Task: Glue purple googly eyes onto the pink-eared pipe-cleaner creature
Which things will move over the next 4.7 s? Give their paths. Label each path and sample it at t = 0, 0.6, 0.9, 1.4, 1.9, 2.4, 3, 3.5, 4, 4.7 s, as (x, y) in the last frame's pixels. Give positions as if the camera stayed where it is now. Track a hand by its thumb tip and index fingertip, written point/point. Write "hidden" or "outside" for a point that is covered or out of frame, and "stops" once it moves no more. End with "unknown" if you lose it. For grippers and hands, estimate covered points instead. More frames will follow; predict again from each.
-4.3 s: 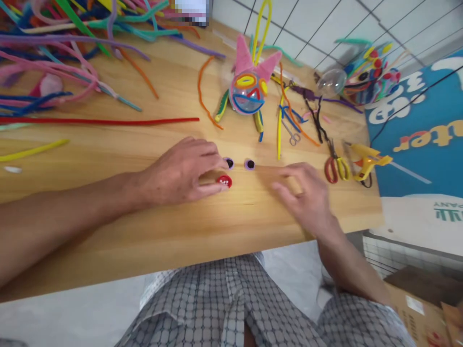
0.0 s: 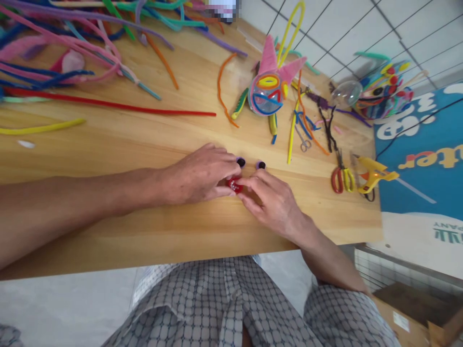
left hand: (235, 189)/(229, 183) (236, 184)/(234, 179) (232, 188)/(227, 183) (233, 187)/(226, 185) (234, 190)/(230, 185) (235, 189)/(229, 186) (234, 187)/(226, 187) (237, 188)/(232, 181) (237, 162)/(236, 161) (233, 161)/(234, 163)
right hand: (239, 192)/(237, 188) (247, 186)/(242, 184) (236, 185)/(235, 187) (238, 182)/(238, 190) (239, 187)/(234, 191) (236, 193)/(237, 192) (235, 186)/(238, 192) (261, 164)/(257, 168) (249, 160)/(243, 163) (249, 160)/(242, 165)

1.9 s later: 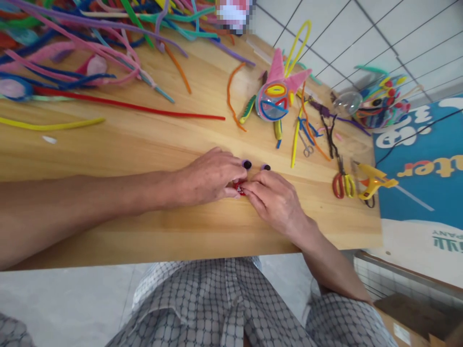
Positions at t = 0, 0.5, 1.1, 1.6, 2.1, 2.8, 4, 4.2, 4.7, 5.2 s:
left hand: (239, 191)/(236, 186) (240, 190)/(235, 187) (240, 189)/(232, 188) (243, 189)/(239, 182) (243, 164)/(241, 164) (239, 164)/(240, 165) (241, 165)/(241, 165) (243, 165)/(242, 164) (248, 163)/(248, 158) (237, 196)/(231, 190)
right hand: (245, 188)/(240, 193) (242, 194)/(242, 194) (241, 187)/(243, 193) (268, 166)/(264, 171) (255, 163)/(249, 165) (255, 162)/(248, 167) (253, 166)/(247, 171) (257, 164)/(250, 170) (258, 179)/(249, 185) (246, 197)/(241, 200)

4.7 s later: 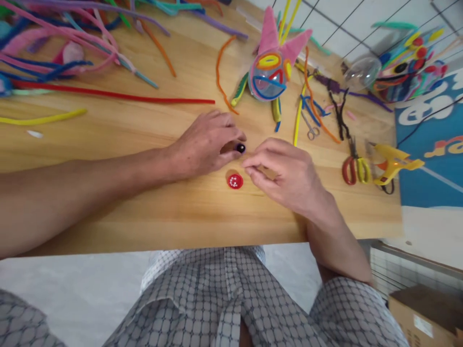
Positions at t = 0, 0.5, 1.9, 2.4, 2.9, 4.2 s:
left hand: (241, 148)/(243, 144) (231, 184)/(225, 179) (231, 183)/(222, 184) (230, 186)/(229, 182) (229, 185)/(231, 181) (233, 155)/(245, 144)
right hand: (250, 164)/(241, 172) (240, 184)/(236, 189) (237, 186)/(232, 188) (278, 147)/(273, 150) (268, 154)/(259, 154) (272, 154)/(269, 153)

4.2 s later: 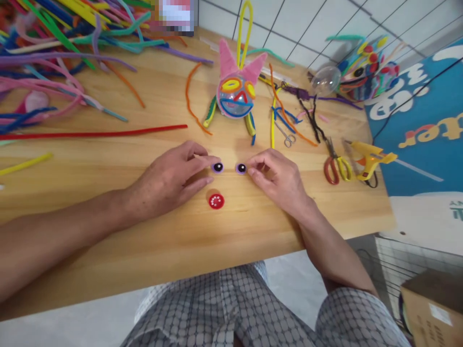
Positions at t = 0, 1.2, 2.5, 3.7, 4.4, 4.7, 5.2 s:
purple googly eye: (218, 167) (218, 167) (215, 164) (217, 158) (216, 157) (223, 161) (223, 161)
left hand: (210, 176)/(221, 163) (210, 181)/(220, 171) (211, 173)/(218, 164) (219, 164)/(217, 155) (217, 155)/(213, 157) (218, 146)/(213, 155) (214, 137)/(213, 140)
right hand: (249, 168)/(247, 168) (245, 181)/(235, 170) (244, 176)/(240, 160) (242, 174)/(244, 162) (235, 170)/(236, 166) (233, 169)/(235, 163) (257, 157)/(256, 163)

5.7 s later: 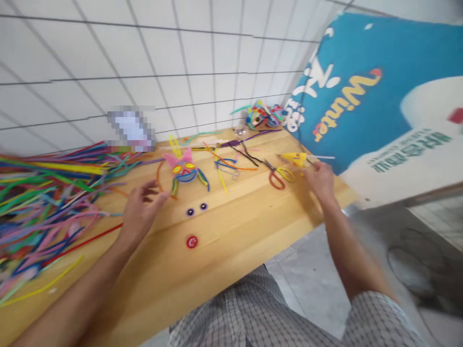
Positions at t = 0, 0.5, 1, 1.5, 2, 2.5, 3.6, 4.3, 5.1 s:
yellow hot glue gun: (296, 159) (303, 142) (237, 145) (216, 155) (217, 157) (216, 158) (217, 157) (216, 158) (291, 135)
left hand: (169, 190)/(157, 181) (186, 180)/(176, 160) unknown
right hand: (301, 166)/(309, 170) (293, 153)/(299, 156) (227, 156)/(236, 157) (216, 160)/(217, 152) (220, 162)/(219, 157) (221, 162)/(219, 160) (222, 163)/(219, 159) (222, 164)/(220, 161) (283, 143)/(288, 143)

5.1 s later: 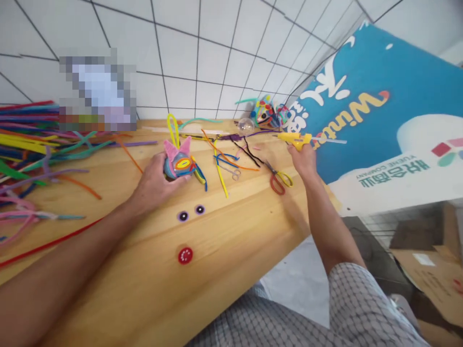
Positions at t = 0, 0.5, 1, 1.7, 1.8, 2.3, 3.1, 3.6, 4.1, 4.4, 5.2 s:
yellow hot glue gun: (297, 140) (293, 148) (290, 156) stops
purple googly eye: (200, 209) (200, 209) (200, 209) (200, 209) (200, 209) (203, 210) (187, 166) (185, 166) (186, 166) (183, 167) (180, 167)
left hand: (185, 176)/(174, 160) (189, 175)/(177, 159) (194, 175)/(182, 157) (193, 174)/(184, 156) (193, 174)/(183, 156) (194, 174)/(182, 158) (190, 175)/(181, 158) (187, 176)/(180, 157) (187, 176)/(180, 159) (189, 176)/(180, 156) (187, 176)/(177, 162)

